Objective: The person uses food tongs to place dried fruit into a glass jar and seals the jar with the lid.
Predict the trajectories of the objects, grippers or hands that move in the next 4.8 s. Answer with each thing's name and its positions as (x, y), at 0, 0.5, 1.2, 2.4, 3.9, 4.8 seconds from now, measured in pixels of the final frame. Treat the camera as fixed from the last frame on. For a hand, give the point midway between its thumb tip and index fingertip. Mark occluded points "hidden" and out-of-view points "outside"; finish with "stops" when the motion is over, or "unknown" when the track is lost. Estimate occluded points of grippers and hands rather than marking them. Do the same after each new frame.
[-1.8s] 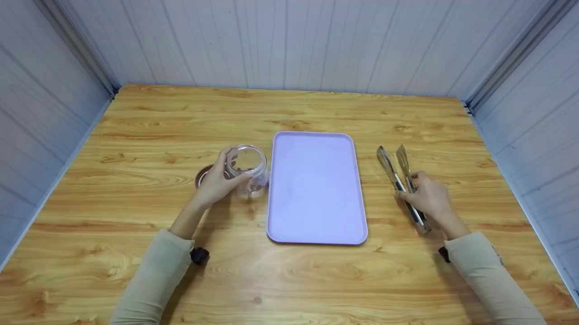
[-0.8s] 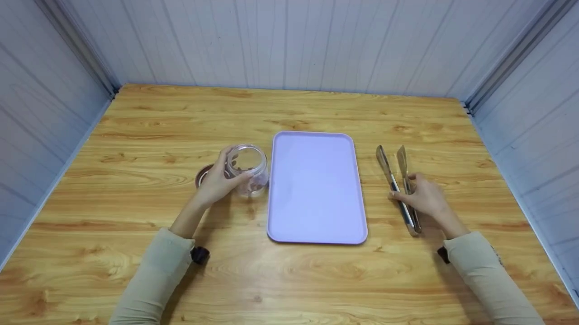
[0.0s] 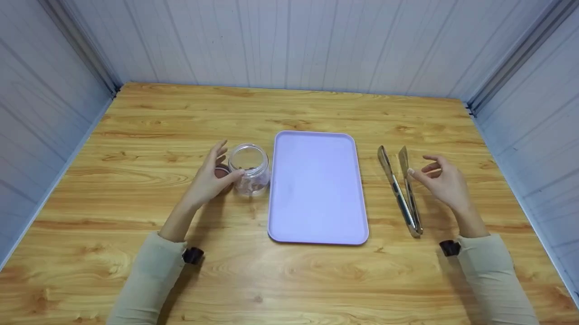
left hand: (231, 154) (216, 154) (212, 160) (203, 182) (209, 180) (204, 172)
right hand: (414, 162) (404, 153) (350, 153) (271, 161) (251, 165) (253, 160)

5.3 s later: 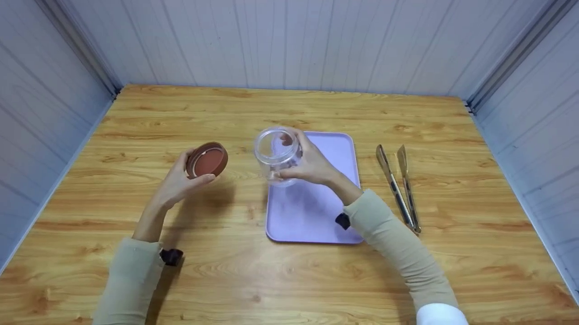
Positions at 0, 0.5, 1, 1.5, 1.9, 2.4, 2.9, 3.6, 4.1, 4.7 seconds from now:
clear glass jar: (278, 154) (304, 155) (319, 168) (329, 177) (332, 179) (334, 182) (330, 185) (324, 192) stops
brown jar lid: (207, 162) (215, 161) (221, 164) (214, 162) (207, 158) (213, 158) (249, 169) (290, 184) (299, 186) (305, 186)
left hand: (204, 161) (213, 161) (218, 163) (205, 160) (198, 155) (203, 155) (244, 164) (292, 183) (304, 185) (309, 185)
right hand: (276, 150) (302, 153) (317, 165) (326, 174) (331, 175) (330, 183) (328, 187) (319, 193) unknown

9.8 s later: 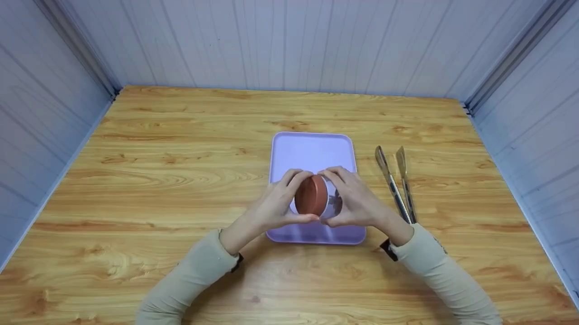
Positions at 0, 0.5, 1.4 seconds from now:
clear glass jar: (330, 197) (330, 196) (317, 197)
brown jar lid: (311, 196) (311, 194) (298, 189)

